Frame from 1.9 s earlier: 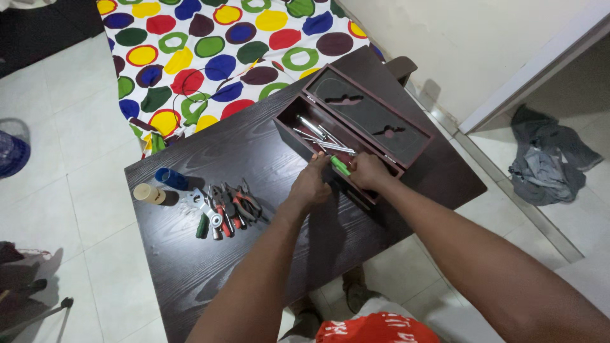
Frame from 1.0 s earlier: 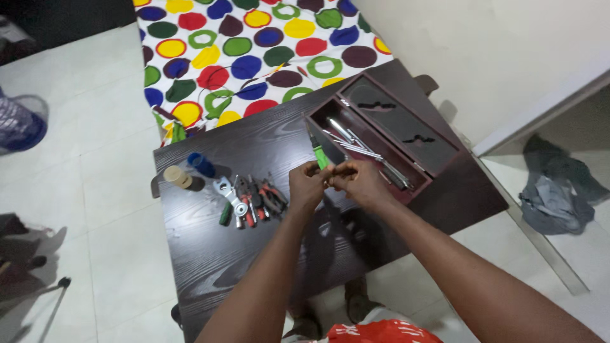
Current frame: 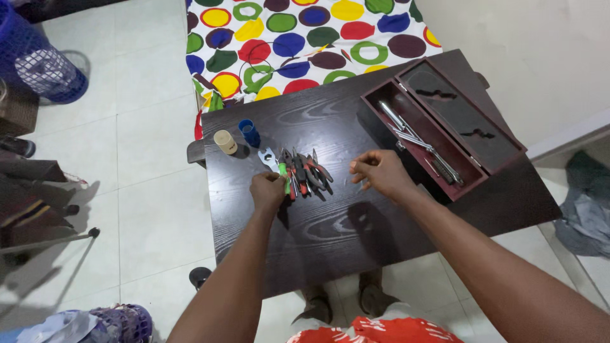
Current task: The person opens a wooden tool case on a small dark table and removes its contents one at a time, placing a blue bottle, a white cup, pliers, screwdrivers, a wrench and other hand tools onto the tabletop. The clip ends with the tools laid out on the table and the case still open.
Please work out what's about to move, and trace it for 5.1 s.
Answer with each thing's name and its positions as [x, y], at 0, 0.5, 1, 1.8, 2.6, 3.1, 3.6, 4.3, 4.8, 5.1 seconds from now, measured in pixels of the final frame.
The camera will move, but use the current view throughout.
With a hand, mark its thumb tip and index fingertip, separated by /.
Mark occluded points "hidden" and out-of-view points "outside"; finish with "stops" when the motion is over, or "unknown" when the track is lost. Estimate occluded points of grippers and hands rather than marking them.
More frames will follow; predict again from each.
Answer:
silver spanner: hidden hidden hidden hidden hidden [399, 178] [393, 173] [389, 152] [318, 161] [273, 173]
left hand: [285, 176]/[278, 179] [275, 174]/[273, 178] [367, 155]/[367, 157] [427, 174]/[398, 146] [421, 178]/[393, 131] [397, 184]/[387, 165] [398, 192]/[385, 172] [384, 165]/[382, 161] [319, 176]/[319, 172] [275, 185]/[274, 183]
right hand: [353, 164]/[354, 167] [359, 164]/[358, 167] [413, 155]/[411, 159] [422, 187]/[430, 181] [410, 189]/[403, 181] [405, 179]/[405, 176] [392, 189]/[403, 182] [387, 150]/[392, 148] [343, 157]/[343, 156] [343, 163]/[343, 162]

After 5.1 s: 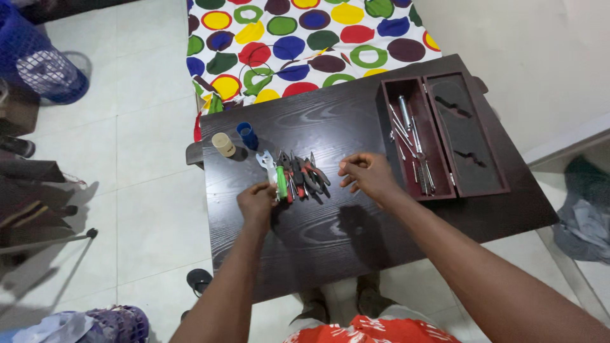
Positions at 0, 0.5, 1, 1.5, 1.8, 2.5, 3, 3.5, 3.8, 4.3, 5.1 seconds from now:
dark steel spanner: hidden hidden hidden hidden hidden hidden hidden hidden [413, 169] [383, 158] [289, 177]
left hand: [274, 186]/[273, 185] [270, 188]/[267, 187] [264, 185]/[264, 185] [325, 149]/[328, 152] [383, 155]/[385, 152] [383, 190]/[401, 168] [379, 192]/[396, 172] [376, 194]/[395, 174] [389, 190]/[398, 171] [377, 163]/[376, 167] [293, 182]/[294, 178]
right hand: [343, 165]/[342, 164] [348, 168]/[349, 169] [352, 166]/[352, 166] [379, 156]/[376, 158] [415, 168]/[414, 172] [414, 180]/[413, 178] [404, 185]/[404, 184] [404, 188]/[405, 187] [397, 176]/[406, 177] [378, 176]/[383, 176] [343, 179]/[345, 182]

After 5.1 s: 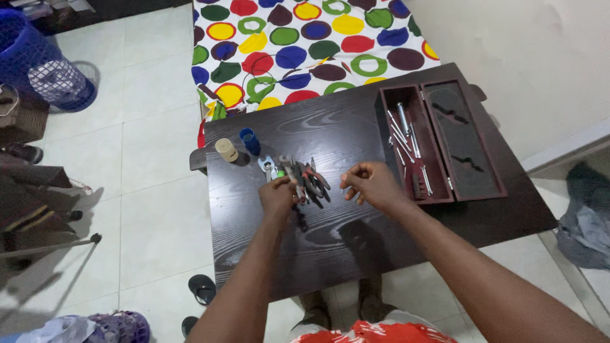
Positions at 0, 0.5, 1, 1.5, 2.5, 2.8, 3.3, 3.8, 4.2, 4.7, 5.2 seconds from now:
dark steel spanner: [291, 176] [273, 177] [273, 185] stops
black bit holder: [418, 187] [418, 187] [418, 187] [418, 187] hidden hidden [421, 150] [384, 160] [315, 167] [274, 170] hidden
left hand: [294, 182]/[296, 179] [270, 183]/[271, 180] [266, 180]/[268, 180] [290, 163]/[294, 166] [406, 209]/[397, 165] [402, 208]/[400, 169] [410, 178]/[394, 158] [381, 162]/[379, 165] [315, 167]/[314, 169] [278, 176]/[274, 173] [314, 166]/[312, 165]
right hand: [344, 177]/[346, 181] [349, 176]/[352, 181] [350, 176]/[351, 181] [357, 168]/[359, 172] [404, 192]/[406, 189] [399, 185]/[404, 181] [418, 161]/[423, 144] [388, 164]/[387, 157] [370, 169]/[369, 168] [373, 168]/[371, 169] [379, 167]/[378, 168]

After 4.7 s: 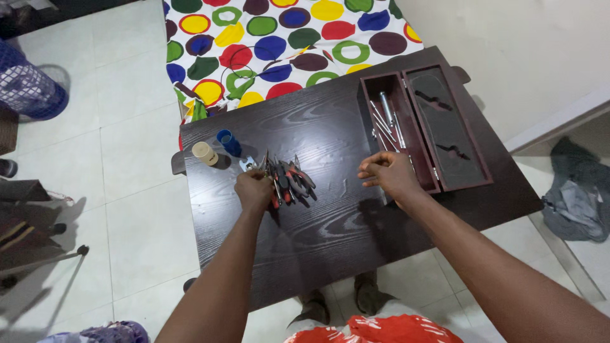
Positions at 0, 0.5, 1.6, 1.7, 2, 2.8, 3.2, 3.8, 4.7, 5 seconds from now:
steel socket extension bar: [412, 166] hidden hidden hidden hidden [392, 160] [337, 167] [270, 170] [274, 180] [274, 180]
left hand: [269, 178]/[264, 174] [304, 166]/[303, 164] [385, 175]/[382, 158] [383, 173]/[382, 156] [386, 174]/[381, 158] [380, 161]/[378, 162] [334, 158]/[335, 165] [270, 180]/[267, 177] [383, 179]/[372, 164] [385, 177]/[375, 163]
right hand: [364, 165]/[363, 166] [371, 164]/[370, 165] [384, 174]/[388, 169] [388, 175]/[390, 174] [388, 177]/[390, 173] [393, 157]/[395, 155] [358, 164]/[358, 165] [359, 158]/[360, 161] [404, 165]/[402, 167] [396, 168]/[395, 169]

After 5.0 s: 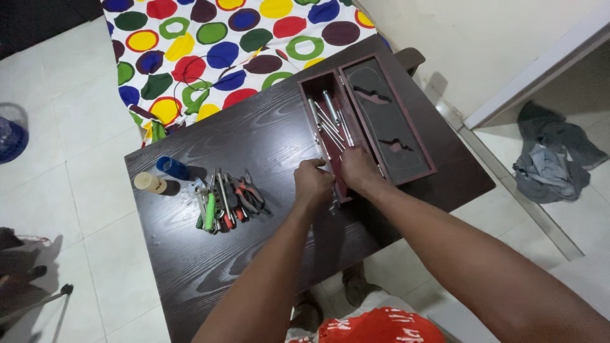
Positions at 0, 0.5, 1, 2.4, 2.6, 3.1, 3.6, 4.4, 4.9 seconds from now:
thin metal rod: [337, 171] [328, 171] [320, 171] [201, 187] hidden hidden hidden hidden hidden
short metal rod: hidden hidden hidden hidden hidden [334, 147] [333, 153] [332, 160] [309, 156]
left hand: [334, 176]/[324, 163] [332, 177]/[323, 169] [318, 161]/[319, 162] [214, 189]/[214, 188] [228, 177]/[228, 178] [318, 170]/[312, 163] [330, 173]/[321, 159] [320, 168]/[316, 163] [308, 156]/[309, 155]
right hand: [349, 163]/[349, 164] [343, 172]/[344, 171] [331, 157]/[334, 161] [304, 164]/[305, 167] [310, 160]/[312, 163] [342, 147]/[341, 151] [335, 163]/[331, 167] [329, 155]/[333, 163] [312, 161]/[309, 158]

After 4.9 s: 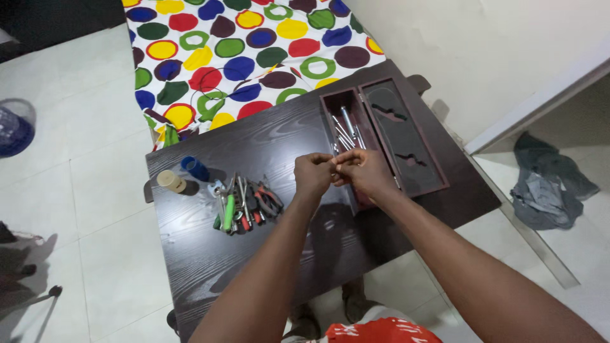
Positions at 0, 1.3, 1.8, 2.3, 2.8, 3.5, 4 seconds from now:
left hand: [334, 160]/[334, 159] [271, 186]/[271, 186] [346, 182]/[341, 183] [344, 182]/[340, 184] [346, 183]/[341, 186] [347, 181]/[342, 187] [341, 180]/[340, 186]
right hand: [338, 165]/[335, 163] [352, 153]/[350, 156] [372, 160]/[369, 163] [350, 171]/[370, 158] [347, 182]/[364, 169] [362, 186]/[361, 182] [361, 183]/[360, 182]

